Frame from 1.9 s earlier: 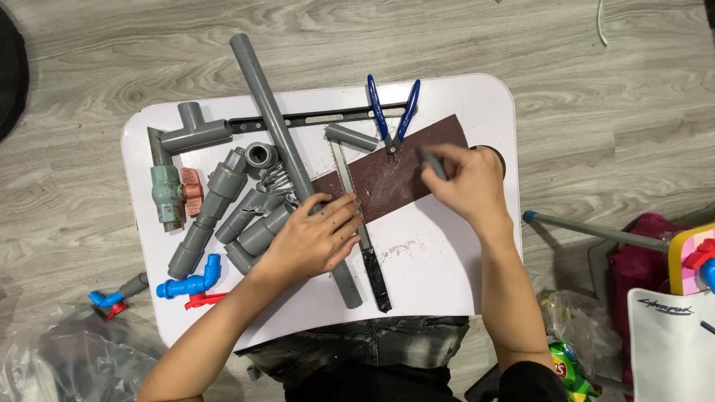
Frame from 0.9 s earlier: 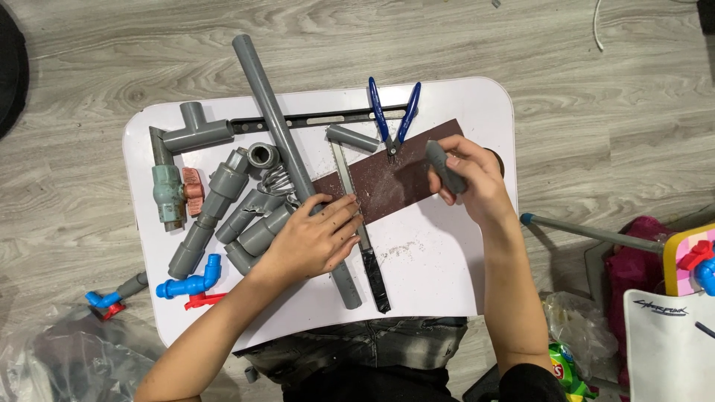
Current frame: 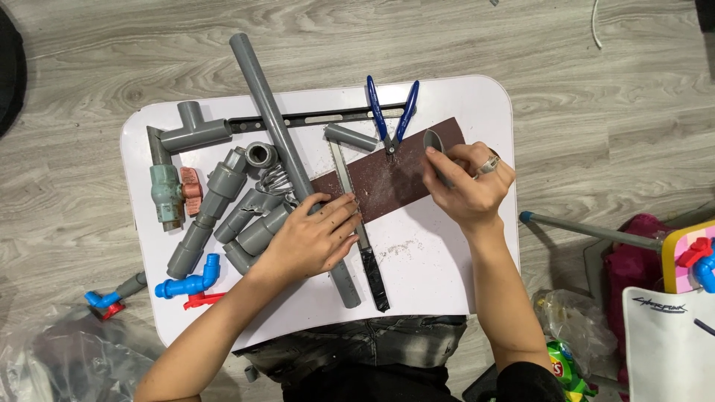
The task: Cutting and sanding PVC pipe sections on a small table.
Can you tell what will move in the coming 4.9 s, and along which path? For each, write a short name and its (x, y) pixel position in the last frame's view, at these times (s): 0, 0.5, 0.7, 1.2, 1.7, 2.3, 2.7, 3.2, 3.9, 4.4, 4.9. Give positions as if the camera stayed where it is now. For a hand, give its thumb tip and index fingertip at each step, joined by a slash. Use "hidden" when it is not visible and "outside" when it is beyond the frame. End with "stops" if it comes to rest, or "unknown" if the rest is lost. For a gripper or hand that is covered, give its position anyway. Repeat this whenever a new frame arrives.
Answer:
right hand: (427, 151)/(425, 150) (430, 160)/(466, 169) (431, 161)/(466, 167) (450, 148)/(442, 138) (414, 167)/(439, 137) (424, 152)/(428, 142) (421, 151)/(424, 145) (423, 150)/(427, 146) (424, 151)/(429, 143) (416, 156)/(417, 146) (414, 160)/(412, 147)

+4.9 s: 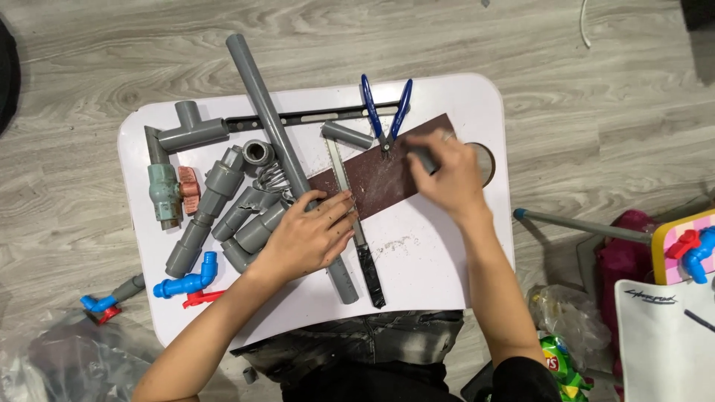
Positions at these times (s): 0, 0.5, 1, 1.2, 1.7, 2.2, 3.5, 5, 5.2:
right hand: (408, 156)/(406, 144) (407, 160)/(404, 150) (402, 164)/(398, 156) (414, 154)/(410, 145) (409, 155)/(405, 149) (410, 158)/(406, 152) (416, 157)/(430, 146) (431, 151)/(434, 134) (436, 148)/(419, 129)

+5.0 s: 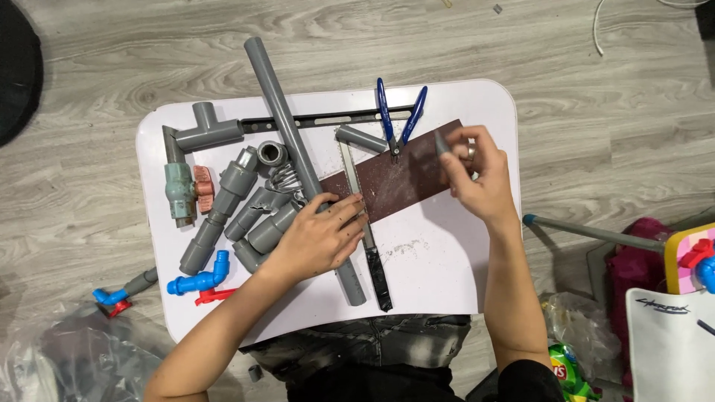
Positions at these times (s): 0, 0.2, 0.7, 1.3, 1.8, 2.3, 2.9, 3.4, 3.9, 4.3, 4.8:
short gray PVC pipe with angled cut end: (448, 156) (439, 159) (429, 171) (433, 176) (434, 175) (440, 170) (436, 168) (440, 172) (446, 171) stops
right hand: (445, 156)/(448, 139) (451, 153)/(434, 134) (445, 165)/(420, 155) (450, 171)/(428, 161) (450, 174)/(429, 161) (448, 155)/(424, 159) (453, 156)/(420, 127) (447, 163)/(433, 148) (453, 156)/(432, 160) (462, 147)/(436, 142) (475, 144)/(423, 152)

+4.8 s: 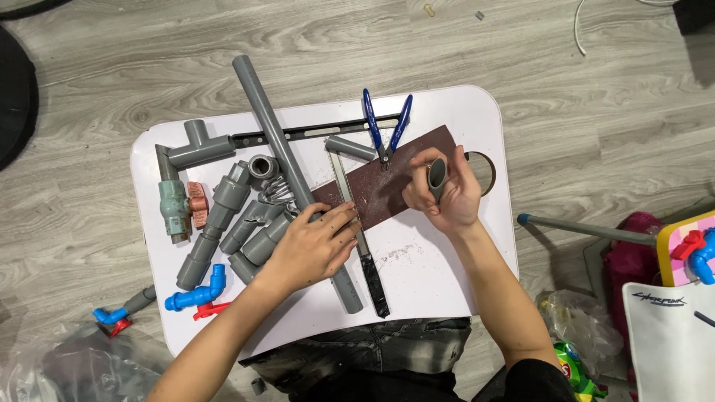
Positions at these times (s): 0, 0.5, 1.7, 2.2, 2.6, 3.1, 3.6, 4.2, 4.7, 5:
short gray PVC pipe with angled cut end: (437, 179) (435, 181) (401, 200) (392, 204) (395, 206) (393, 209) (396, 212) (408, 213) (407, 212) (412, 204)
left hand: (356, 241)/(358, 229) (357, 241)/(360, 227) (355, 242)/(357, 231) (354, 243)/(354, 232) (355, 243)/(356, 232) (377, 226)/(371, 195) (382, 225)/(370, 193) stops
right hand: (461, 149)/(410, 159) (458, 151)/(409, 160) (395, 200)/(391, 195) (390, 208)/(382, 200) (392, 212)/(382, 201) (390, 214)/(384, 203) (391, 214)/(385, 203) (398, 209)/(391, 199) (397, 211)/(392, 202) (403, 203)/(395, 197)

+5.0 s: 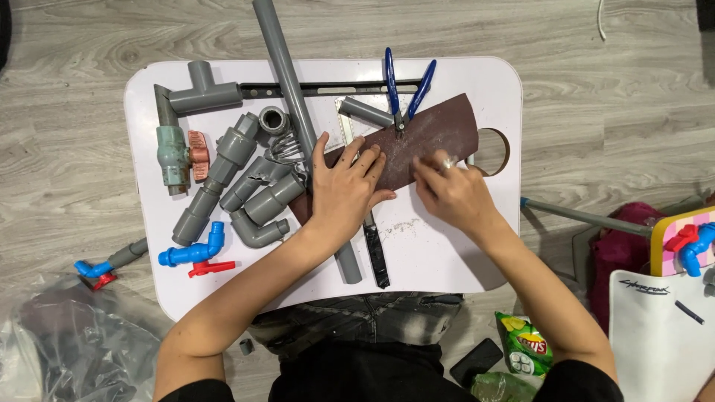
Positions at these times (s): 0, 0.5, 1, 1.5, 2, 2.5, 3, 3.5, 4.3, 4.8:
short gray PVC pipe with angled cut end: (426, 175) (423, 178) (414, 184) (410, 179) (415, 170) (432, 155) (414, 165) (417, 178) (437, 177) (409, 180)
left hand: (396, 193)/(382, 159) (396, 193)/(382, 159) (396, 196)/(382, 161) (397, 196)/(383, 160) (397, 196)/(383, 159) (397, 194)/(385, 158) (377, 159)/(387, 149) (392, 171)/(397, 166) (380, 164)/(387, 164) (389, 188)/(384, 161)
right hand: (416, 174)/(409, 166) (415, 173)/(409, 168) (409, 179)/(402, 175) (408, 176)/(399, 173) (415, 174)/(406, 168) (447, 139)/(429, 132) (433, 146)/(414, 147) (422, 152)/(415, 149) (412, 180)/(412, 165) (408, 184)/(398, 179)

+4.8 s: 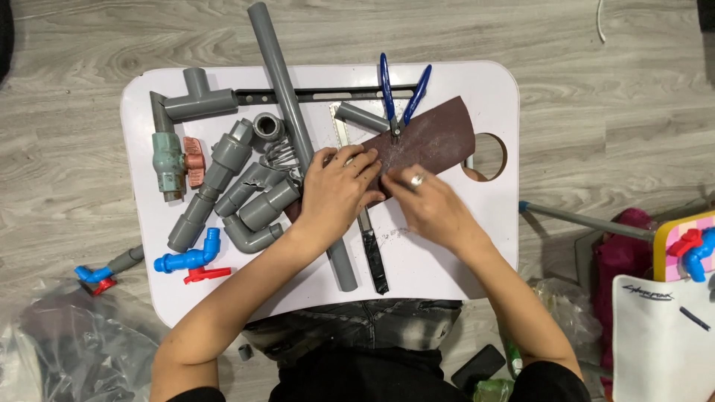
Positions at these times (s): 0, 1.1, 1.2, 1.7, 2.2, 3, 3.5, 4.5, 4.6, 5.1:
short gray PVC pipe with angled cut end: (402, 185) (424, 170) (407, 173) (422, 185) (409, 183) (414, 185) (429, 181) (422, 189) (439, 177) (418, 192)
left hand: (383, 193)/(378, 166) (388, 193)/(378, 163) (386, 194)/(377, 164) (389, 193)/(378, 164) (387, 192)/(377, 165) (402, 201)/(402, 170) (381, 171)/(390, 173) (389, 202)/(380, 169) stops
right hand: (401, 189)/(391, 184) (417, 176)/(404, 172) (404, 180)/(389, 172) (421, 183)/(406, 180) (411, 188)/(395, 185) (431, 170)/(417, 158) (445, 168)/(426, 168) (409, 182)/(413, 178) (424, 172)/(429, 170) (409, 180)/(411, 173)

